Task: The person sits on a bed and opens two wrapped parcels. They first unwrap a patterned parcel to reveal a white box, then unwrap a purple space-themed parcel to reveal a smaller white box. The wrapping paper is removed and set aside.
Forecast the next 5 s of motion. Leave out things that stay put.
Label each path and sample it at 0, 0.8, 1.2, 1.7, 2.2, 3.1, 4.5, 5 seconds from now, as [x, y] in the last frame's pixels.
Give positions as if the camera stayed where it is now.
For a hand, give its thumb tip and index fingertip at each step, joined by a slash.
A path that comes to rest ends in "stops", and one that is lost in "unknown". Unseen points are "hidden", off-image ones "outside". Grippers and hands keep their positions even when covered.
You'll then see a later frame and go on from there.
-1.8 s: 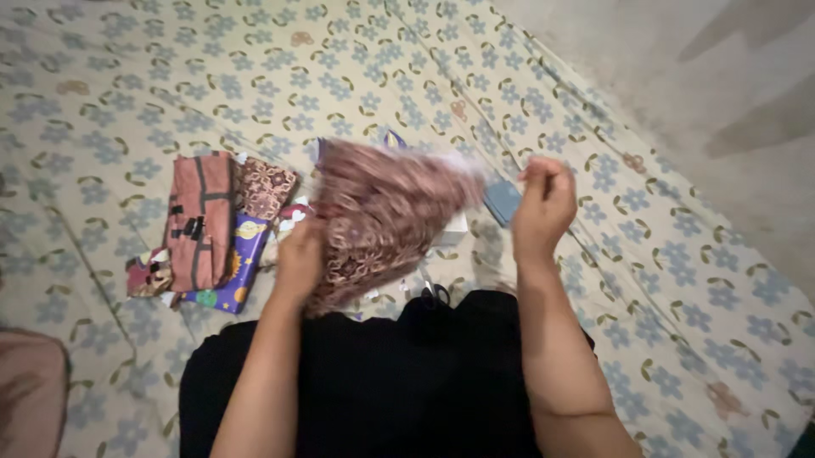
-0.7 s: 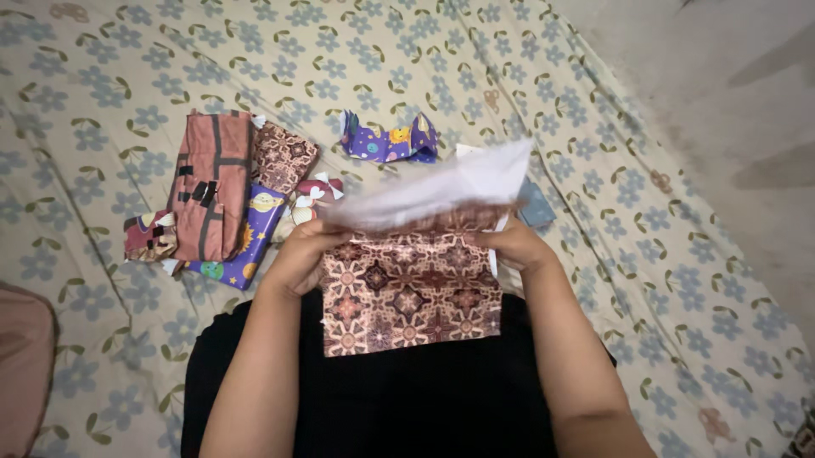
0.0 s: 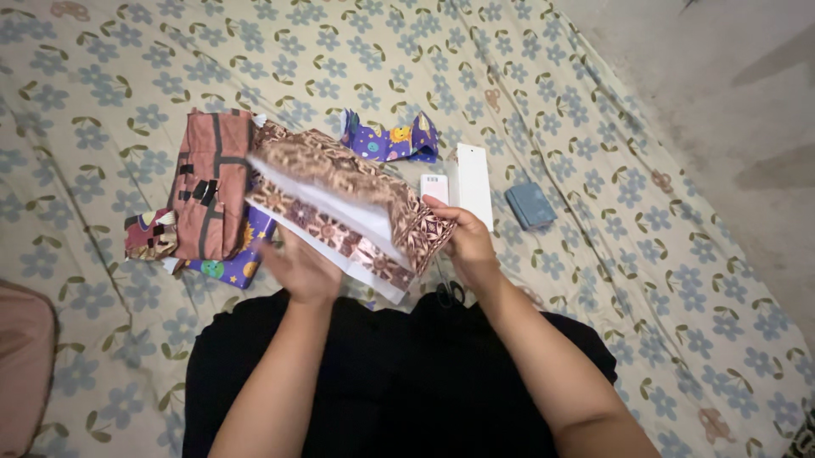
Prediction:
brown patterned wrapping paper: [354, 210] [391, 240] [395, 245] [401, 248] [409, 273] [405, 271] [411, 186] [423, 209]
left hand: [271, 234]/[297, 187] [345, 219]/[373, 210] [370, 241]/[396, 222] [367, 220]/[361, 209] [375, 223]/[368, 219] [367, 221]/[347, 210] [341, 209]/[304, 195] [317, 229]/[365, 199]
right hand: [440, 223]/[432, 214] [448, 222]/[436, 193] [383, 259]/[384, 216] [431, 233]/[431, 218] [426, 258]/[415, 244] [423, 243]/[424, 243] [435, 218]/[430, 216] [453, 226]/[442, 203]

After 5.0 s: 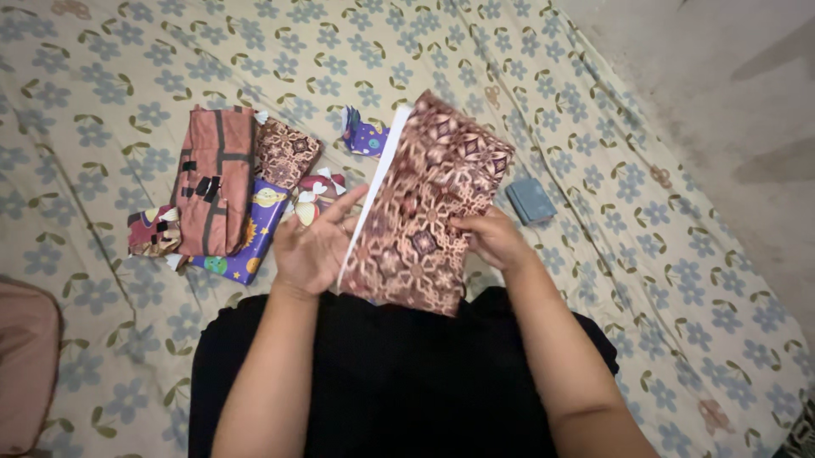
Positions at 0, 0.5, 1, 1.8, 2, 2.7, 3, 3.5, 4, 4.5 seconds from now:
brown patterned wrapping paper: [423, 206] [427, 233] [371, 214] [386, 218] [390, 226] [404, 196] [403, 191] [403, 192] [405, 194] [398, 211]
left hand: [317, 227]/[365, 196] [338, 206]/[347, 201] [349, 218]/[371, 208] [378, 224]/[370, 203] [382, 228]/[373, 207] [377, 217]/[370, 210] [398, 230]/[403, 234] [396, 232]/[399, 241] [413, 251]/[413, 241] [355, 211]/[364, 202]
right hand: [454, 223]/[442, 199] [474, 212]/[459, 201] [423, 234]/[399, 213] [422, 219]/[408, 219] [427, 213]/[417, 221] [438, 210]/[425, 207] [428, 203]/[430, 220] [518, 174]/[488, 176] [438, 204]/[437, 218] [405, 222]/[400, 211]

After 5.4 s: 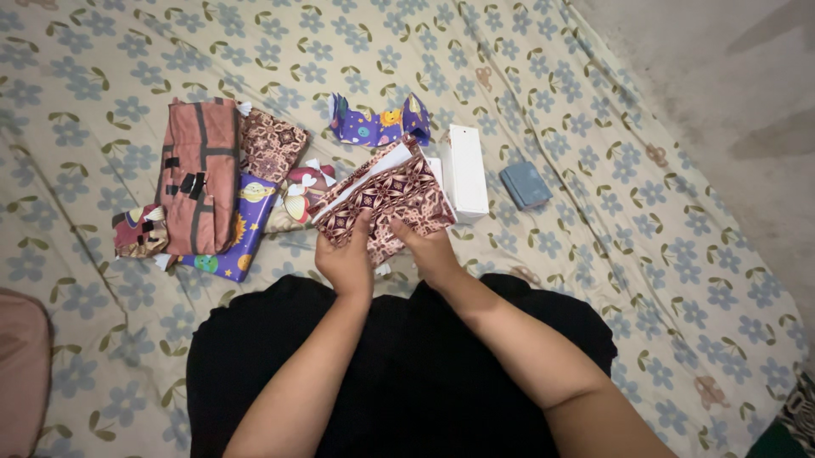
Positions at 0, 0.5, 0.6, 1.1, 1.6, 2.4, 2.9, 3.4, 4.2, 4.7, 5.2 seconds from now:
brown patterned wrapping paper: [385, 201] [370, 222] [364, 223] [362, 219] [355, 221] [353, 219] [351, 219] [356, 218] [407, 266] [403, 250] [379, 225]
left hand: [366, 213]/[350, 205] [365, 222]/[346, 206] [368, 224]/[349, 206] [352, 217]/[362, 203] [338, 220]/[355, 210] [328, 219]/[351, 202] [341, 215]/[350, 204] [335, 218]/[356, 207] [395, 243]/[386, 226] [405, 236]/[373, 244] [361, 206]/[344, 220]
right hand: [398, 223]/[396, 210] [389, 235]/[386, 206] [387, 239]/[376, 216] [393, 240]/[397, 200] [381, 245]/[364, 222] [405, 230]/[403, 217] [411, 223]/[397, 214] [400, 229]/[397, 231] [424, 249]/[426, 254] [422, 223]/[424, 224] [399, 198]/[404, 201]

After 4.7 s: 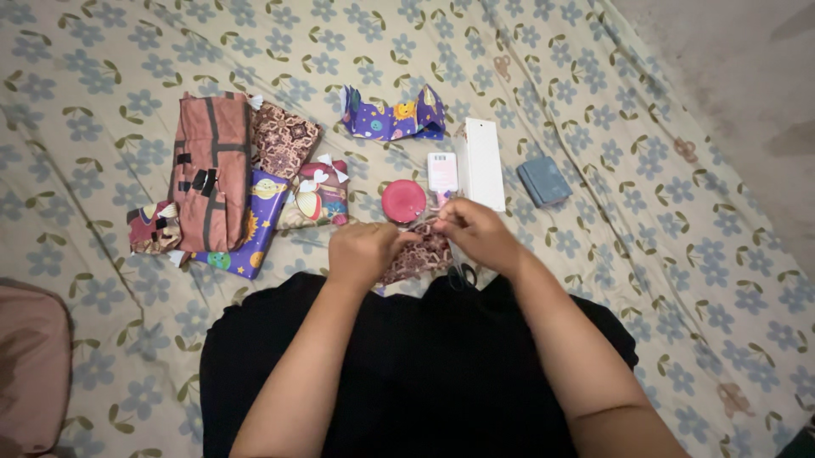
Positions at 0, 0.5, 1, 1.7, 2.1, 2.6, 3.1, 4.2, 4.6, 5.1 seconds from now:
brown patterned wrapping paper: [415, 253] [392, 232] [402, 85] [393, 88] stops
purple space-themed parcel: [252, 229] [252, 229] [252, 229] [252, 229] [252, 229] [252, 229] [252, 229] [276, 168] [375, 189] [410, 257]
small folded purple wrapping paper: [425, 112] [425, 112] [425, 112] [384, 104] [326, 179] [436, 68] stops
long folded purple wrapping paper: [377, 118] [377, 118] [377, 118] [377, 118] [377, 118] [377, 118] [358, 103] [387, 61] stops
left hand: [417, 237]/[385, 246] [373, 205]/[355, 220] [307, 166]/[319, 192] [322, 158]/[329, 160] [322, 167]/[322, 168] [322, 172]/[319, 176] [316, 174]/[319, 179] [266, 189]/[257, 213] [322, 183]/[324, 173] [416, 237]/[410, 220]
right hand: [435, 224]/[438, 225] [411, 197]/[416, 200] [416, 103]/[419, 107] [394, 103]/[389, 100] [340, 173]/[344, 163] [410, 118]/[413, 124] [382, 109]/[382, 117] [294, 149]/[304, 143] [400, 123]/[397, 128] [424, 214]/[413, 197]

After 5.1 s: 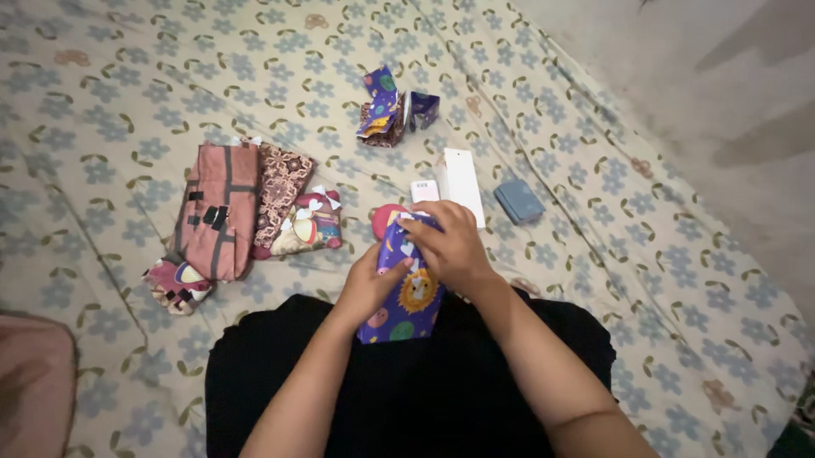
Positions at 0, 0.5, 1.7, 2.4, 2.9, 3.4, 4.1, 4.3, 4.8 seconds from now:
purple space-themed parcel: [404, 280] [399, 284] [407, 279] [410, 290] [412, 291] [416, 288] [402, 274] [383, 261] [371, 249]
left hand: [409, 261]/[403, 246] [397, 263]/[391, 251] [405, 272]/[392, 258] [410, 271]/[400, 257] [412, 273]/[404, 262] [407, 271]/[402, 260] [383, 260]/[377, 247] [359, 243]/[355, 232] [341, 235]/[344, 222]
right hand: [415, 238]/[404, 223] [409, 239]/[414, 237] [400, 248]/[406, 240] [409, 245]/[411, 241] [417, 240]/[419, 237] [402, 248]/[407, 245] [399, 257]/[400, 257] [445, 226]/[454, 223] [445, 233]/[444, 228]

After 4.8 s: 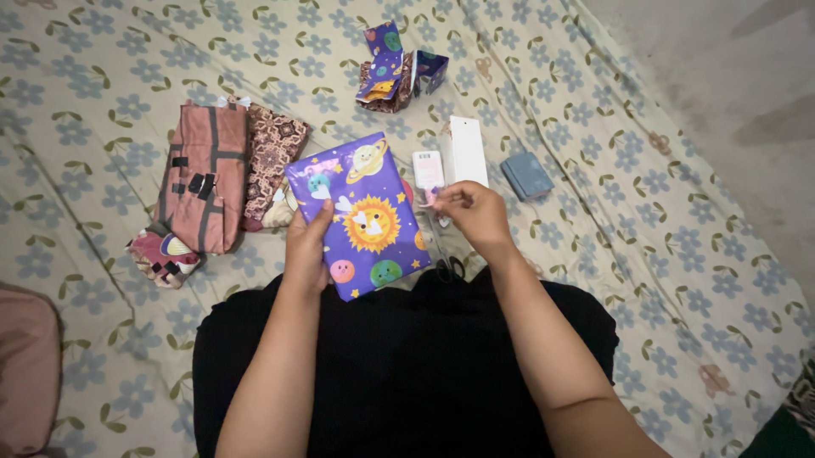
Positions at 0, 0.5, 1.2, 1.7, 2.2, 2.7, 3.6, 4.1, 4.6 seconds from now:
purple space-themed parcel: [360, 218] [376, 229] [394, 237] [388, 229] [393, 233] [397, 240] [403, 243] [388, 236] [337, 209]
left hand: [330, 202]/[333, 188] [356, 221]/[353, 205] [380, 239]/[377, 220] [377, 236]/[373, 219] [375, 240]/[373, 223] [377, 244]/[377, 224] [385, 242]/[384, 224] [353, 231]/[355, 214] [310, 211]/[305, 192]
right hand: [439, 203]/[439, 197] [414, 208]/[409, 198] [391, 224]/[395, 221] [384, 224]/[382, 218] [378, 231]/[384, 225] [393, 232]/[390, 228] [400, 215]/[399, 213] [454, 190]/[459, 194] [428, 216]/[434, 216]

